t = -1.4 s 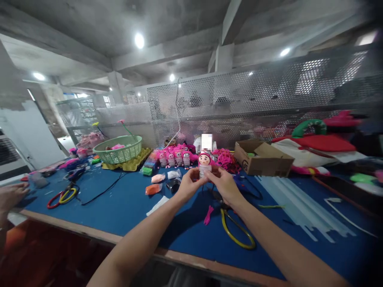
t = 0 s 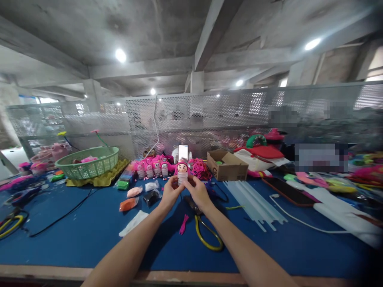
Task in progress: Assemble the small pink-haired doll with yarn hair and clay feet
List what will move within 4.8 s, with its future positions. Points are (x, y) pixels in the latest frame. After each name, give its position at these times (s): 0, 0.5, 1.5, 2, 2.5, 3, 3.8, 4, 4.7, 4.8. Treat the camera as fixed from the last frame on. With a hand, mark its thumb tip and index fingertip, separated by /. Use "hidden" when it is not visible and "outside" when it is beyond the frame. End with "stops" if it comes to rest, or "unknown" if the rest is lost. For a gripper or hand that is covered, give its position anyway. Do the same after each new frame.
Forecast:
pink-haired doll: (183, 171) (182, 171) (183, 170) (183, 171) (183, 172) (183, 171) (185, 171) (184, 170) (178, 163) (176, 163)
left hand: (187, 184)/(182, 178) (188, 183)/(182, 178) (186, 182)/(183, 176) (187, 183)/(183, 176) (188, 184)/(183, 177) (188, 184)/(182, 177) (188, 184)/(184, 177) (189, 184)/(183, 176) (180, 176)/(175, 170) (179, 176)/(175, 170)
right hand: (184, 181)/(183, 177) (186, 179)/(187, 176) (183, 180)/(183, 175) (184, 180)/(184, 175) (184, 181)/(185, 175) (184, 181)/(184, 174) (185, 179)/(185, 175) (190, 175)/(186, 175) stops

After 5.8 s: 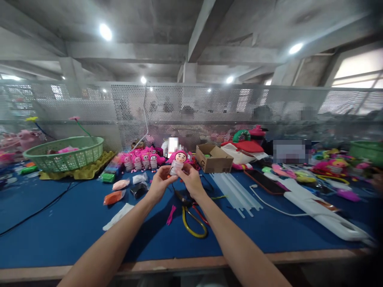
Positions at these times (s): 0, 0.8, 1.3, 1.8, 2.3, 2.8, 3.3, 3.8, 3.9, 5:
pink-haired doll: (178, 163) (175, 163) (175, 162) (169, 166) (171, 164) (173, 163) (174, 162) stops
left hand: (177, 176)/(173, 168) (179, 177)/(173, 170) (161, 163)/(160, 157) (162, 163)/(161, 156) (159, 160)/(157, 158) (159, 160)/(157, 157) (162, 163)/(160, 155) (176, 177)/(174, 167) (176, 177)/(174, 167) (177, 174)/(172, 168)
right hand: (177, 169)/(177, 166) (175, 171)/(176, 164) (176, 171)/(176, 166) (171, 176)/(172, 169) (172, 173)/(174, 168) (173, 172)/(176, 167) (174, 170)/(176, 166) (174, 171)/(177, 165) (174, 171)/(177, 166) (190, 161)/(187, 160)

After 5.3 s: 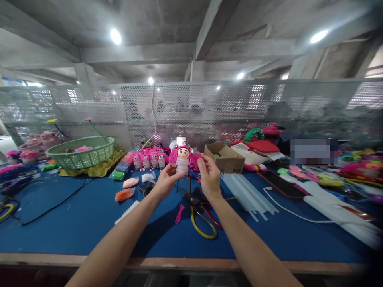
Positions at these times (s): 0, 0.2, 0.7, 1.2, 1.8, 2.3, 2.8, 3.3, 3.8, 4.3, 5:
pink-haired doll: (183, 159) (183, 160) (182, 160) (184, 161) (185, 160) (181, 164) (178, 166) (181, 164) (186, 160) (185, 160) (175, 156)
left hand: (185, 173)/(181, 167) (185, 174)/(181, 167) (184, 172)/(179, 168) (186, 174)/(180, 168) (184, 174)/(181, 169) (164, 156)/(169, 155) (169, 159)/(168, 156) (170, 160)/(168, 158) (170, 161)/(172, 161) (187, 176)/(183, 169) (178, 169)/(174, 162)
right hand: (200, 159)/(198, 156) (207, 157)/(201, 155) (195, 161)/(195, 160) (194, 162)/(197, 157) (184, 170)/(183, 164) (181, 173)/(180, 168) (179, 175)/(177, 170) (181, 172)/(180, 167) (185, 167)/(185, 163) (185, 169)/(186, 163) (185, 168)/(184, 167)

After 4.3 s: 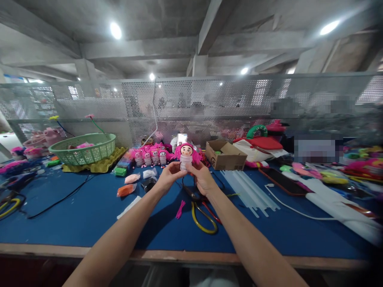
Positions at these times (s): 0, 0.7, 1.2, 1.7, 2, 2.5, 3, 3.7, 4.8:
pink-haired doll: (186, 157) (176, 153) (181, 155) (181, 154) (188, 158) (191, 154) (192, 154) (192, 156) (165, 174)
left hand: (187, 172)/(184, 165) (179, 165)/(175, 159) (182, 168)/(178, 161) (182, 168)/(178, 163) (181, 168)/(184, 165) (195, 185)/(198, 187) (194, 181)/(194, 190) (188, 194)/(188, 203) (153, 187)/(151, 183)
right hand: (186, 165)/(187, 159) (186, 164)/(185, 164) (186, 165)/(187, 163) (189, 161)/(186, 160) (188, 164)/(186, 161) (191, 159)/(189, 160) (191, 159)/(190, 160) (191, 161)/(189, 158) (164, 183)/(162, 179)

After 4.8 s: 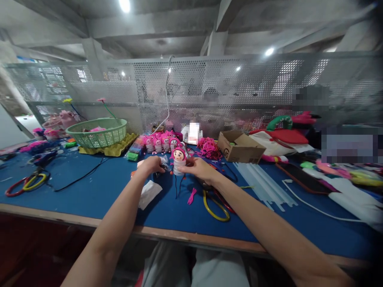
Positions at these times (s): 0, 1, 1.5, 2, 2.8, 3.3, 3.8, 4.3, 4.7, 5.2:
pink-haired doll: (179, 161) (185, 152) (181, 144) (184, 135) (191, 125) (192, 125) (192, 125) (180, 138) (183, 147) (190, 151)
scissors with yellow and red handles: (213, 197) (213, 197) (213, 197) (217, 193) (229, 176) (223, 173) (223, 174) (219, 194) (221, 197) (221, 197)
left hand: (163, 172)/(161, 169) (180, 163)/(182, 154) (185, 157)/(182, 148) (188, 148)/(185, 141) (194, 139)/(194, 131) (195, 140)/(194, 132) (195, 141)/(194, 132) (185, 149)/(180, 143) (186, 158)/(178, 150) (179, 148)/(174, 149)
right hand: (177, 169)/(175, 165) (184, 161)/(180, 156) (201, 170)/(201, 167) (222, 200)/(216, 186) (218, 187)/(214, 171) (211, 183)/(209, 171) (212, 182)/(210, 174) (218, 196)/(215, 187) (202, 173)/(200, 168) (190, 157)/(189, 154)

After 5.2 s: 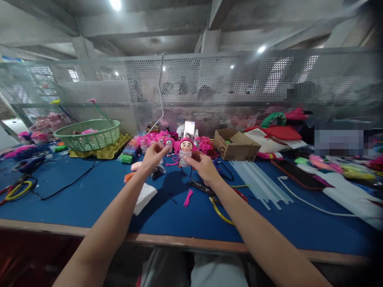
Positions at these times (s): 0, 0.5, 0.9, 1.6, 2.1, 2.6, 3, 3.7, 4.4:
pink-haired doll: (186, 152) (184, 156) (187, 152) (188, 155) (186, 156) (178, 166) stops
orange clay packet: (128, 177) (128, 177) (128, 177) (128, 177) (128, 177) (128, 177) (128, 177) (139, 176) (159, 169)
left hand: (173, 150)/(169, 150) (173, 148)/(172, 146) (187, 164)/(183, 149) (188, 164)/(183, 148) (163, 146)/(161, 141) (155, 163)/(154, 160) (158, 170)/(156, 167) (151, 166)/(151, 162) (154, 172)/(155, 168)
right hand: (185, 158)/(184, 155) (183, 162)/(184, 158) (185, 159)/(186, 156) (195, 154)/(195, 148) (184, 161)/(183, 151) (175, 171)/(177, 161) (176, 169)/(178, 159) (192, 173)/(193, 161) (191, 173)/(187, 172)

